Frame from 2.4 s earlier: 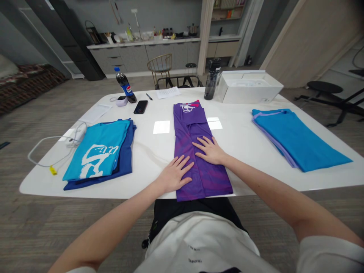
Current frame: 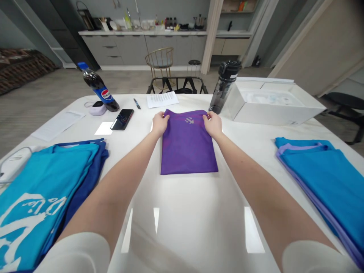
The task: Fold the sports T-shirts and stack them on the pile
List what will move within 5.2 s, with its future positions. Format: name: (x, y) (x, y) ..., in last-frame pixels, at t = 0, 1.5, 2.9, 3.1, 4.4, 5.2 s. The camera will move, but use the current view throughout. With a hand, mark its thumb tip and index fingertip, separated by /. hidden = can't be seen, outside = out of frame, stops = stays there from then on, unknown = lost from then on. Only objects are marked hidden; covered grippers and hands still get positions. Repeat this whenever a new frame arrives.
purple sports T-shirt: (188, 143) (185, 150) (192, 243) (195, 264) outside outside
right hand: (204, 116)/(205, 117) (197, 155)/(201, 143) outside (232, 269)/(232, 258) outside (322, 166)/(322, 156)

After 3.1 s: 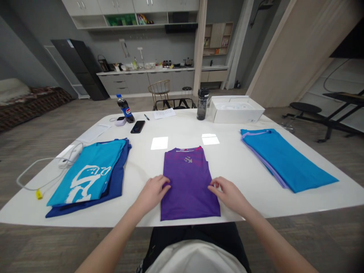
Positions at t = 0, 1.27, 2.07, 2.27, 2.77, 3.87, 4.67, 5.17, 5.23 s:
purple sports T-shirt: (189, 182) (245, 185) (291, 159) (279, 158) stops
turquoise T-shirt with white print: (89, 171) (89, 171) (89, 171) (89, 171) (88, 170) (137, 148) (192, 166) (183, 168) (182, 168)
left hand: (170, 185)/(171, 184) (239, 155)/(239, 155) (227, 145)/(227, 140) (207, 152)/(208, 148) (105, 151)/(103, 147) (173, 144)/(174, 146) (208, 142)/(203, 136) unknown
right hand: (209, 185)/(211, 186) (291, 174)/(286, 169) (261, 138)/(262, 134) (222, 147)/(219, 146) (152, 150)/(152, 152) (169, 148)/(168, 145) (207, 167)/(206, 174) (195, 144)/(202, 144) (195, 144)/(202, 144)

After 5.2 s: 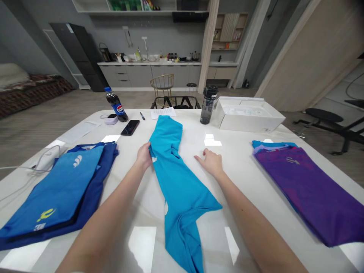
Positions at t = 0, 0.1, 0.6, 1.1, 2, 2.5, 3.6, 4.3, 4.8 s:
turquoise T-shirt with white print: (178, 186) (177, 186) (178, 187) (168, 176) (169, 169) (184, 171) (188, 163) (186, 158) (176, 174)
right hand: (196, 156)/(204, 155) (195, 156)/(203, 156) (198, 154)/(203, 157) (198, 154)/(204, 156) (206, 136)/(210, 137) (239, 142)/(241, 141) (206, 139)/(209, 133) (207, 168)/(206, 169) (201, 218)/(197, 215)

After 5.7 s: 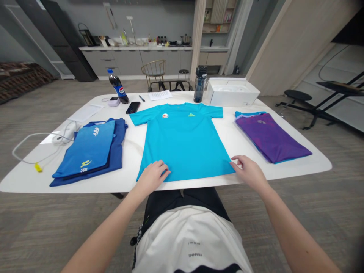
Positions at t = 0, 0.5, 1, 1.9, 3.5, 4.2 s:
turquoise T-shirt with white print: (182, 141) (183, 146) (184, 150) (184, 150) (187, 145) (186, 137)
left hand: (169, 170)/(167, 171) (174, 170)/(172, 167) (178, 135)/(177, 128) (154, 115)/(148, 113) (194, 104)/(194, 103) (184, 95)/(186, 98)
right hand: (232, 163)/(231, 161) (220, 168)/(223, 170) (189, 138)/(189, 130) (202, 110)/(208, 108) (221, 112)/(224, 112) (181, 92)/(182, 96)

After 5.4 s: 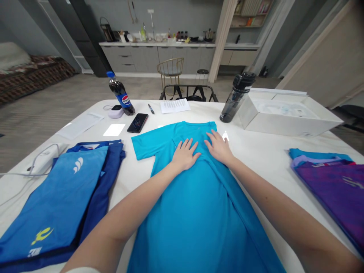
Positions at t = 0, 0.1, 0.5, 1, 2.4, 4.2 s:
turquoise T-shirt with white print: (193, 193) (194, 197) (198, 203) (193, 197) (187, 193) (195, 185)
left hand: (200, 152)/(198, 142) (201, 154)/(198, 143) (201, 156)/(201, 147) (223, 186)/(225, 184) outside/(226, 251) (208, 126)/(208, 128)
right hand: (206, 141)/(207, 133) (206, 149)/(206, 140) (213, 155)/(212, 149) (263, 262)/(269, 264) outside/(234, 267) (209, 123)/(209, 125)

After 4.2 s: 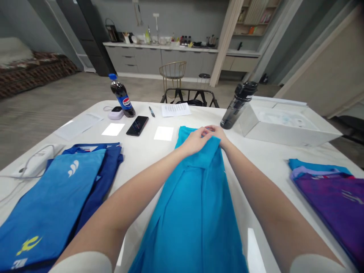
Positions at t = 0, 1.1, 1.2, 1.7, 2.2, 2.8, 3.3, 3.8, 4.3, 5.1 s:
turquoise T-shirt with white print: (193, 193) (198, 200) (196, 205) (196, 214) (198, 226) (204, 233) (204, 235) (208, 244) (207, 237) (208, 236)
left hand: (208, 134)/(208, 136) (199, 154)/(198, 145) (199, 157)/(198, 147) (192, 167)/(194, 160) (175, 214)/(171, 205) (187, 265)/(190, 244) outside outside outside outside
right hand: (209, 130)/(209, 132) (205, 155)/(205, 147) (203, 160)/(203, 150) (203, 159)/(204, 150) (188, 192)/(183, 186) (198, 206)/(192, 205) (195, 246)/(190, 241) (203, 261)/(198, 257) outside outside

